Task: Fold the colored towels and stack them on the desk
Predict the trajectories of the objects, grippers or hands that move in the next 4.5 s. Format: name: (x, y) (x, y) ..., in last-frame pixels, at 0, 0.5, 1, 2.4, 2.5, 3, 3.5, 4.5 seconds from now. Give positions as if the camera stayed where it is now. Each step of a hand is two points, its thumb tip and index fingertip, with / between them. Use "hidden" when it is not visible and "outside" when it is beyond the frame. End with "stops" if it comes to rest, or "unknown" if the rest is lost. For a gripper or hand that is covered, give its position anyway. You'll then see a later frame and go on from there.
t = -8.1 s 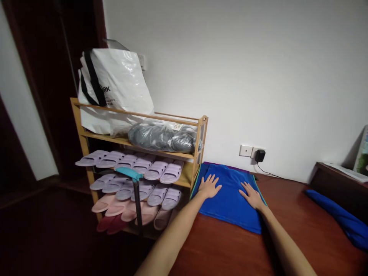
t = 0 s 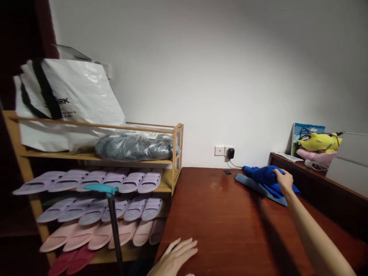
blue towel: (270, 177) (228, 234) (220, 240) (227, 251) (227, 252) (227, 248) (244, 245) (243, 249)
left hand: outside/(198, 251) outside/(200, 254) outside/(200, 256) outside/(200, 259) outside/(200, 259) outside/(200, 253) outside/(202, 254) (194, 265)/(194, 237)
right hand: (268, 174)/(271, 173) (228, 274)/(225, 255) outside/(225, 258) (265, 242)/(265, 237) (261, 243)/(259, 235) (243, 250)/(243, 235) (296, 243)/(295, 233) (299, 248)/(293, 235)

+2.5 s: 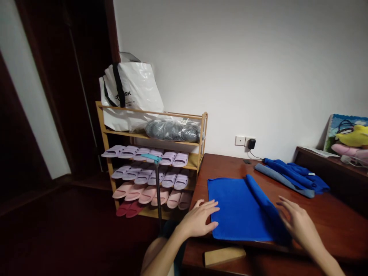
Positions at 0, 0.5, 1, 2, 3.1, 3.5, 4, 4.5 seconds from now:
blue towel: (244, 209) (244, 207) (259, 211) (258, 214) (260, 211) (256, 215) (248, 218) (244, 210)
left hand: (217, 226)/(222, 210) (214, 220)/(222, 207) (207, 220)/(223, 208) (218, 213)/(217, 197) (216, 184)/(214, 173) (222, 188)/(221, 179) (211, 194)/(211, 184) (211, 194)/(210, 183)
right hand: (275, 211)/(274, 206) (258, 215)/(258, 206) (313, 224)/(313, 218) (315, 228)/(311, 219) (326, 215)/(326, 210) (298, 206)/(300, 200) (308, 214)/(307, 208) (306, 214)/(305, 207)

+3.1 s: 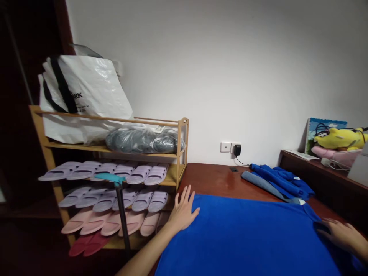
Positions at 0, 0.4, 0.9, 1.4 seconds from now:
blue towel: (250, 236) (245, 244) (236, 251) (232, 240)
left hand: (197, 207)/(195, 192) (204, 213)/(204, 199) (188, 226)/(191, 209) (188, 226)/(189, 208)
right hand: (318, 229)/(316, 222) (290, 222)/(291, 213) (301, 232)/(299, 222) (298, 231)/(297, 221)

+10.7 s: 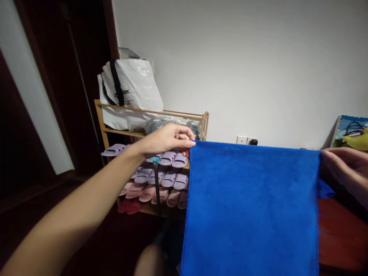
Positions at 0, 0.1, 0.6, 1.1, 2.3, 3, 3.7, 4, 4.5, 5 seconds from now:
blue towel: (253, 211) (246, 216) (232, 214) (224, 207) (228, 201) (229, 200) (229, 205) (232, 205) (229, 209) (229, 211)
left hand: (196, 147)/(195, 144) (199, 154)/(198, 154) (208, 165)/(207, 162) (222, 178)/(224, 170) (218, 217)/(220, 199) (226, 224)/(227, 204) (226, 228)/(228, 208) (225, 229)/(227, 208) (221, 245)/(227, 218) (222, 247)/(226, 220)
right hand: (325, 157)/(321, 155) (302, 163)/(301, 163) (257, 169)/(259, 175) (231, 177)/(232, 171) (238, 222)/(233, 204) (245, 231)/(245, 211) (230, 188)/(232, 181) (244, 187)/(248, 181) (236, 187)/(239, 180) (228, 217)/(230, 199)

